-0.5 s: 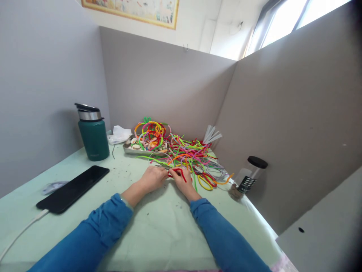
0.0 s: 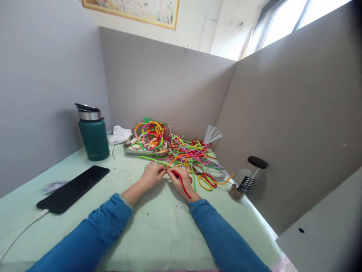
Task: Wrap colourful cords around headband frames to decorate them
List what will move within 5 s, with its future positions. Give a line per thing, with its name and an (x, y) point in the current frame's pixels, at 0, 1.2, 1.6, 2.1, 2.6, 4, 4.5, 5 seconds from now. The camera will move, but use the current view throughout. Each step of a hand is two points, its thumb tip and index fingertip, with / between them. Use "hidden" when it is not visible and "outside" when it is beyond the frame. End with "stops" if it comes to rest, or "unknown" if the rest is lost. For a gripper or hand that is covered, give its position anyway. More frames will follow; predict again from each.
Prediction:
red fuzzy cord: (176, 175) (176, 172) (178, 169) (176, 168) (174, 169) (172, 170) (171, 172) (169, 169)
right hand: (170, 172)/(166, 172) (170, 170)/(168, 171) (174, 167)/(172, 170) (174, 166)/(176, 175) (172, 169)/(173, 176) (171, 171)/(171, 173) (168, 174)/(168, 176) (168, 176)/(168, 178)

